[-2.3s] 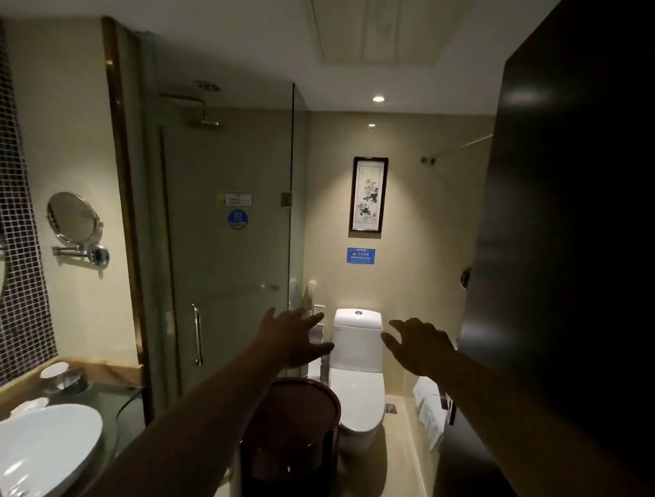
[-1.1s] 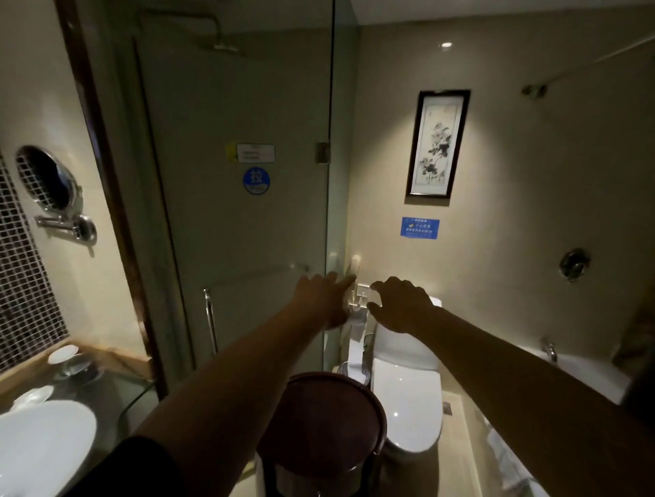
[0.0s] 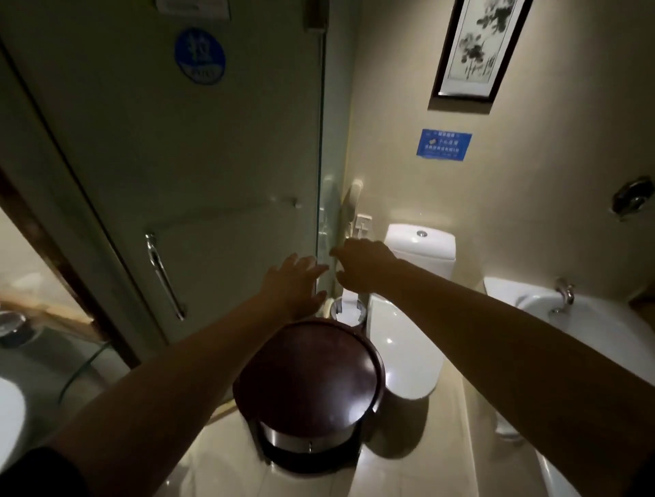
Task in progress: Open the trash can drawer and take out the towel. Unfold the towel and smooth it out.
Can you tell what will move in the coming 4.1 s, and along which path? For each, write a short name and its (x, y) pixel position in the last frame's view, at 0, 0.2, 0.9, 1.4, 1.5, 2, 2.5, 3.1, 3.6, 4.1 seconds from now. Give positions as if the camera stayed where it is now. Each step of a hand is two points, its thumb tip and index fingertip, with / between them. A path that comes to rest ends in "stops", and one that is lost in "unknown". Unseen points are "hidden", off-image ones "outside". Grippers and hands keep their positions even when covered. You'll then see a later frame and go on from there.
dark wooden drawer: (310, 443) (310, 443) hidden hidden hidden (320, 455) (310, 478) stops
left hand: (327, 290)/(327, 260) (325, 302)/(323, 287) (317, 424)/(325, 400) (300, 447)/(313, 421) (300, 446)/(312, 421) (314, 455)/(311, 426) outside outside/(296, 487) outside/(303, 461) outside/(305, 464)
right hand: (336, 273)/(331, 254) (328, 288)/(324, 270) (316, 439)/(314, 425) (310, 471)/(309, 445) (306, 469)/(309, 447) (312, 484)/(308, 472) outside outside/(309, 485) outside/(315, 447) outside/(318, 451)

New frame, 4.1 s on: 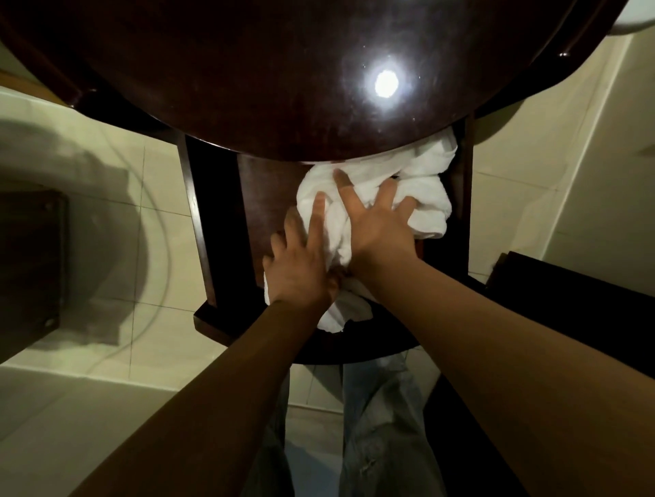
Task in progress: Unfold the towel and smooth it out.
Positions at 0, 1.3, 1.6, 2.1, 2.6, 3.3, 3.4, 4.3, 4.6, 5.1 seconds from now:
dark wooden drawer: (327, 258) (327, 258) (327, 258) (327, 258) (327, 258) (335, 253) (335, 258) (334, 227) (325, 207) (311, 178)
white towel: (363, 215) outside outside outside outside outside stops
right hand: (329, 257)/(345, 167) outside outside outside outside (334, 373)/(324, 272) (349, 368)/(327, 272) (365, 316)/(341, 239) (374, 239)/(340, 160) (381, 206)/(342, 116)

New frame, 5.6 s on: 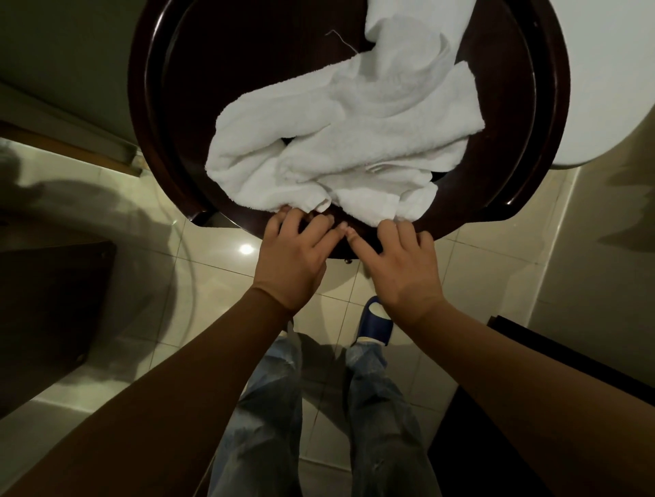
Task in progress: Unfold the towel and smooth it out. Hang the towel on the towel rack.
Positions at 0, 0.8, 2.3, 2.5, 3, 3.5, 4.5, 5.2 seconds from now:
white towel: (358, 128) (376, 80) hidden hidden hidden hidden hidden hidden
left hand: (314, 250)/(333, 222) (344, 139)/(336, 84) unknown
right hand: (384, 268)/(361, 223) (358, 182)/(370, 123) unknown

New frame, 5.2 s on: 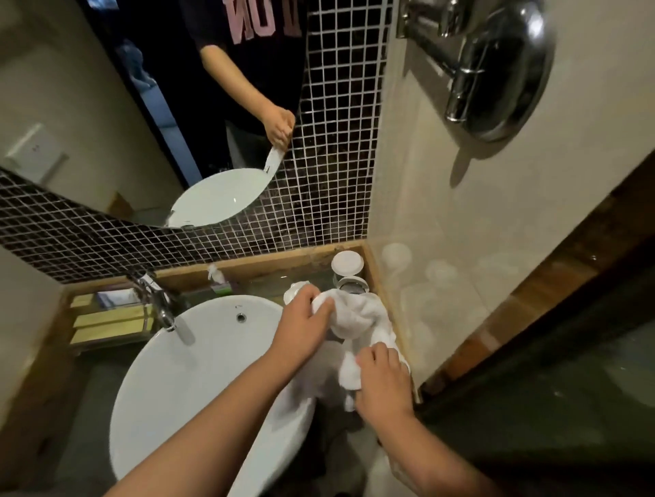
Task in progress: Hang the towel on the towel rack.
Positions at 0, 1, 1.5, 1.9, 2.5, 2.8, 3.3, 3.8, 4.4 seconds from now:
white towel: (348, 333) (58, 186) outside outside outside outside outside outside outside
left hand: (329, 298)/(324, 306) outside outside outside outside outside unknown
right hand: (354, 400)/(362, 363) (71, 217)/(171, 113) outside unknown

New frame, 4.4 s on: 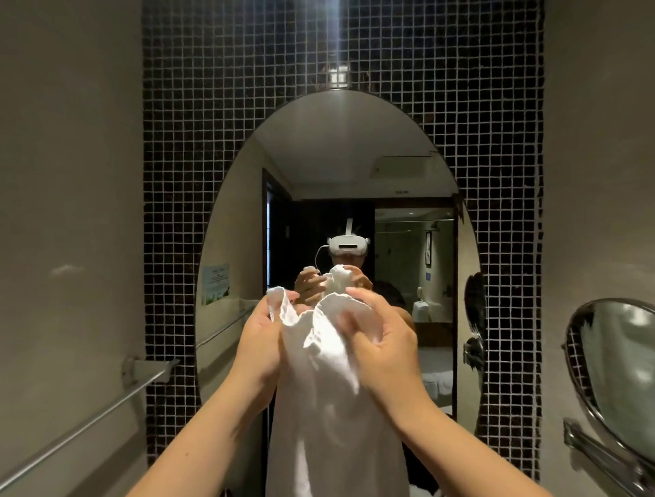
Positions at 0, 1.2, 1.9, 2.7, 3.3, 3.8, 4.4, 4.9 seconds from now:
white towel: (330, 400) (395, 346) (370, 358) (348, 333) (370, 352) (335, 359) (332, 384) (290, 395)
left hand: (305, 296)/(302, 299) (376, 403)/(387, 335) (313, 347)/(313, 355) (352, 257)/(336, 247) (364, 271)/(327, 234) (335, 298)/(334, 285) (287, 321)/(297, 306) (310, 331)/(322, 306)
right hand: (343, 313)/(345, 295) (416, 226)/(395, 235) (448, 208)/(426, 223) (346, 241)/(329, 244) (356, 270)/(336, 273) (339, 284)/(339, 276) (359, 302)/(358, 300) (320, 335)/(321, 312)

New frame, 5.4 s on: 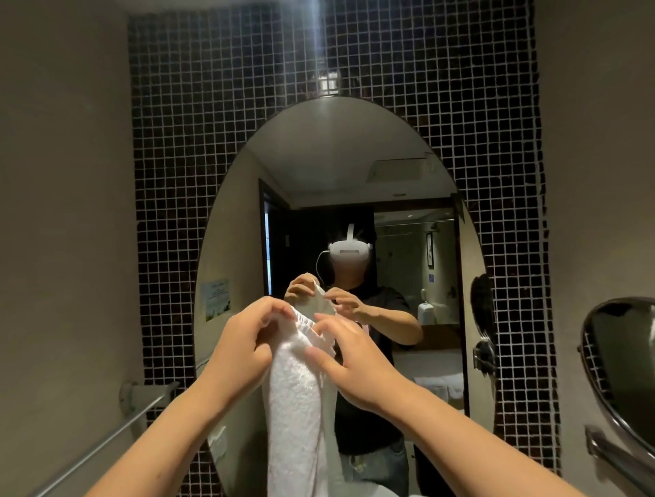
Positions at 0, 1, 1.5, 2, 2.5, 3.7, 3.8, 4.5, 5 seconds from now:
white towel: (299, 408) (278, 423) (290, 450) outside outside outside outside outside outside
left hand: (258, 348)/(296, 321) (250, 332)/(275, 315) (224, 330)/(226, 335) outside/(43, 333) outside outside outside outside outside
right hand: (305, 345)/(308, 333) (318, 328)/(323, 329) (292, 311)/(294, 308) (159, 317)/(150, 328) outside outside outside outside outside

